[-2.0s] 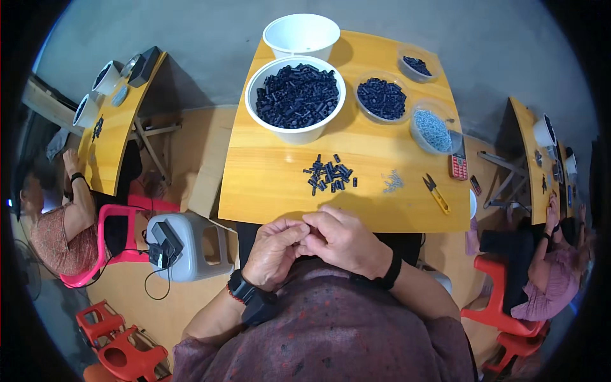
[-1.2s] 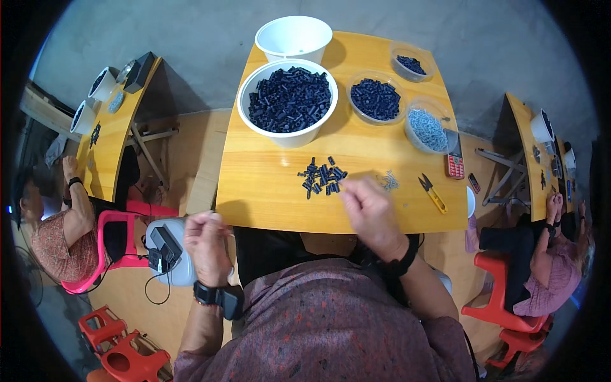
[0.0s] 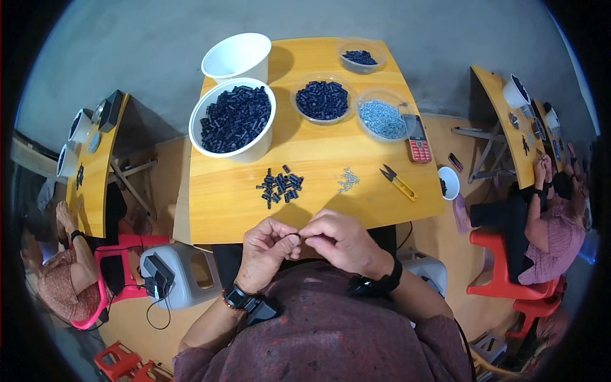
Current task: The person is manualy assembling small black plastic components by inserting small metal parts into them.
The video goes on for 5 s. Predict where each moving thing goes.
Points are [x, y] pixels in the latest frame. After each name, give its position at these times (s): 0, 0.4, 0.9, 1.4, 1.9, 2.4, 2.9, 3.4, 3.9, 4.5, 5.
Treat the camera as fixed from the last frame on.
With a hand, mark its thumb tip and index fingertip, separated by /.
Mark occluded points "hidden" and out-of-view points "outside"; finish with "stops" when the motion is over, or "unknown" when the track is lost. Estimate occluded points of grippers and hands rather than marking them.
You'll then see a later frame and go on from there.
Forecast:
black plastic sleeve: [299, 235] [283, 229] [281, 231] [276, 237] [275, 237] [264, 232] [248, 227] [265, 231] [271, 231] [273, 232] [270, 237]
small metal spring: hidden hidden [310, 223] [277, 237] hidden hidden hidden hidden hidden hidden hidden
left hand: [296, 238]/[292, 234] [278, 229]/[280, 224] [275, 232]/[279, 227] [276, 239]/[274, 234] [275, 239]/[273, 236] [265, 235]/[262, 231] [250, 231]/[248, 224] [267, 233]/[266, 230] [272, 235]/[272, 230] stops
right hand: [315, 235]/[312, 229] [379, 199]/[379, 194] [324, 220]/[324, 218] [294, 237]/[290, 234] [287, 237]/[284, 233] [291, 225]/[285, 219] [281, 217]/[276, 214] [282, 227]/[275, 223] [285, 224]/[283, 219] [281, 228]/[277, 223] [280, 229]/[273, 231]

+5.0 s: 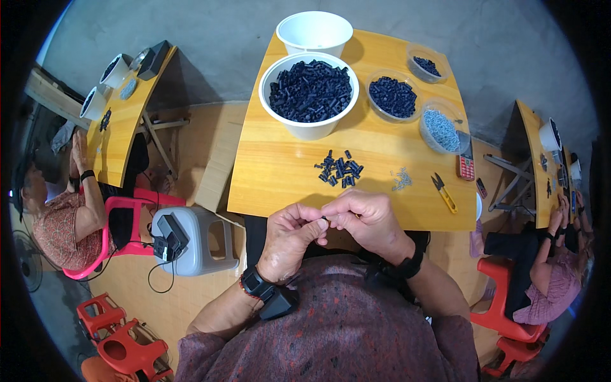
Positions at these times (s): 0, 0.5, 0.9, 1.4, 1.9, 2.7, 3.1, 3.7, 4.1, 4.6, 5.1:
black plastic sleeve: [325, 220] [318, 211] [323, 213] [256, 211] [209, 209] hidden hidden hidden hidden hidden hidden
black plastic sleeve: hidden hidden hidden hidden hidden [364, 193] [344, 220] [321, 203] [323, 203] [323, 203] [324, 208]
left hand: [323, 221]/[323, 215] [312, 214]/[316, 209] [318, 216]/[323, 215] [315, 229]/[319, 229] [213, 210]/[209, 211] [244, 212]/[235, 202] [340, 221]/[339, 214] [324, 205]/[320, 203] [327, 206]/[322, 202] [325, 206]/[321, 203] [325, 212]/[324, 208]
right hand: [334, 214]/[327, 214] [326, 222]/[323, 194] [324, 225]/[329, 209] [323, 240]/[322, 225] [359, 191]/[358, 184] [373, 198]/[373, 195] [349, 225]/[351, 222] [406, 194]/[406, 191] [417, 196]/[419, 192] [417, 201]/[417, 198] [412, 204]/[413, 199]

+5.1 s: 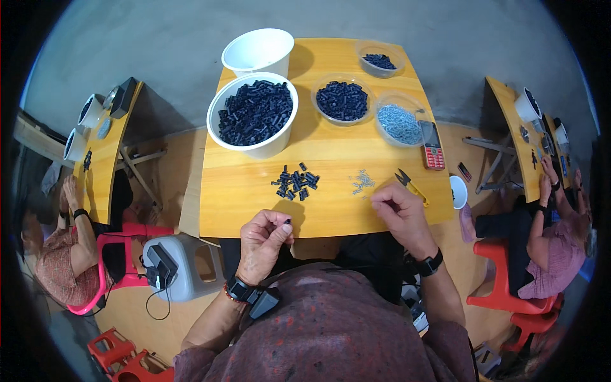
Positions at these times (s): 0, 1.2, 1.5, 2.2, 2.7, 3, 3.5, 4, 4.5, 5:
black plastic sleeve: [287, 222] [299, 234] [295, 233] [293, 230] [290, 229] [287, 228] [280, 227] [260, 216] [265, 217] [291, 226]
left hand: [288, 226]/[287, 221] [296, 237]/[297, 234] [293, 236]/[294, 235] [292, 235]/[290, 231] [291, 233]/[290, 232] [286, 232]/[287, 232] [280, 230]/[280, 230] [260, 219]/[259, 219] [265, 221]/[264, 219] [286, 231]/[288, 227]
right hand: [377, 205]/[377, 200] [304, 231]/[302, 229] [302, 229]/[300, 228] [301, 227]/[301, 223] [295, 230]/[297, 227] [297, 229]/[294, 227] [294, 224]/[291, 221] [299, 203]/[298, 204] [306, 219]/[302, 213] [297, 218]/[295, 213]

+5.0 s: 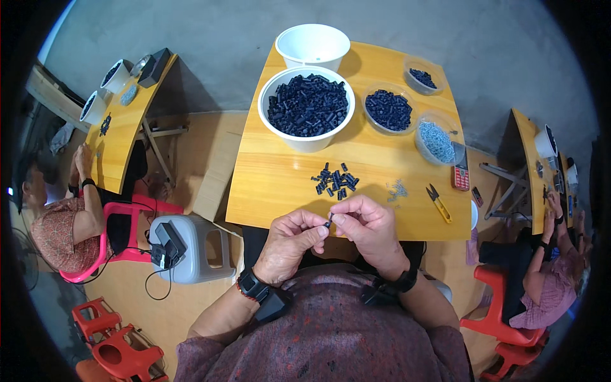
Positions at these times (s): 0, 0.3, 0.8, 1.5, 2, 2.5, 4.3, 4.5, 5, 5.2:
small metal spring: hidden hidden hidden hidden hidden hidden hidden hidden [352, 223] [338, 220]
left hand: [323, 229]/[324, 225] [323, 227]/[325, 224] [324, 228]/[325, 225] [320, 226]/[321, 223] [316, 231]/[321, 234] [297, 234]/[299, 236] [313, 227]/[314, 220] [319, 230]/[320, 224] [323, 224]/[326, 219] [323, 225]/[327, 221]
right hand: [336, 217]/[335, 212] [336, 216]/[335, 209] [334, 218]/[333, 214] [334, 228]/[330, 212] [322, 243]/[327, 226] [304, 245]/[303, 227] [411, 209]/[411, 206] [401, 210]/[401, 207] [358, 220]/[355, 212] [344, 223]/[342, 215]

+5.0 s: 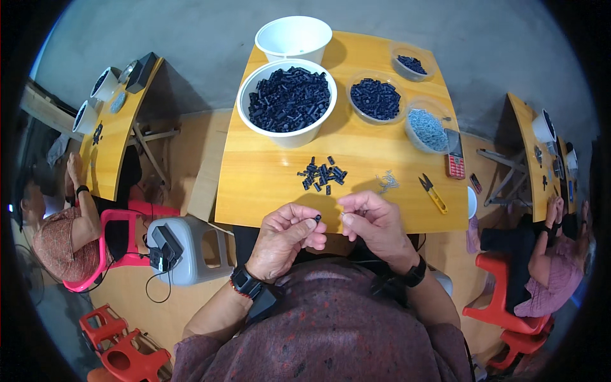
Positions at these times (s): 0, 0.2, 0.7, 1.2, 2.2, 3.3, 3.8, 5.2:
black plastic sleeve: [318, 219] [317, 220] [320, 227] [321, 222] [275, 197] [277, 197] [277, 197] [289, 210]
small metal spring: [340, 218] [326, 216] [323, 225] [324, 220] hidden hidden hidden hidden
black plastic pin: hidden hidden hidden hidden hidden [324, 188] hidden [306, 208]
left hand: [310, 221]/[314, 215] [311, 222]/[314, 217] [318, 229]/[319, 226] [315, 224]/[319, 221] [274, 200]/[272, 197] [277, 201]/[275, 198] [277, 201]/[275, 198] [283, 211]/[283, 207]
right hand: [347, 215]/[343, 207] [333, 218]/[330, 210] [329, 227]/[326, 222] [331, 225]/[327, 221] [329, 196]/[328, 193] [334, 192]/[330, 189] [335, 193]/[334, 194] [314, 211]/[313, 205]

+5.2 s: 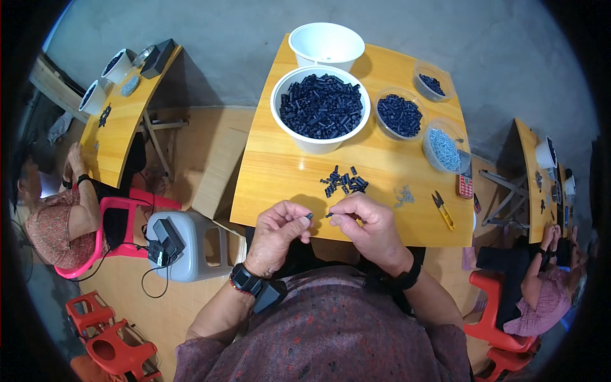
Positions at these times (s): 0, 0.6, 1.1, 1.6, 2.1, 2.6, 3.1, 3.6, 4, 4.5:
black plastic sleeve: [309, 216] [330, 224] [329, 225] [328, 227] [330, 224] [329, 237] hidden hidden hidden hidden
black plastic sleeve: hidden hidden hidden hidden hidden hidden hidden [359, 198] [356, 209] [350, 238]
left hand: [304, 216]/[304, 213] [324, 226]/[326, 223] [326, 228]/[326, 224] [327, 230]/[327, 225] [322, 227]/[328, 224] [322, 233]/[326, 237] [336, 233]/[337, 234] [223, 219]/[218, 217] [221, 215]/[213, 211] [349, 242]/[348, 232]
right hand: [337, 219]/[337, 213] [342, 221]/[339, 215] [341, 218]/[338, 217] [336, 220]/[335, 224] [335, 233]/[332, 218] [328, 246]/[332, 233] [342, 249]/[349, 238] [376, 212]/[376, 203] [362, 210]/[361, 203] [358, 234]/[350, 232]

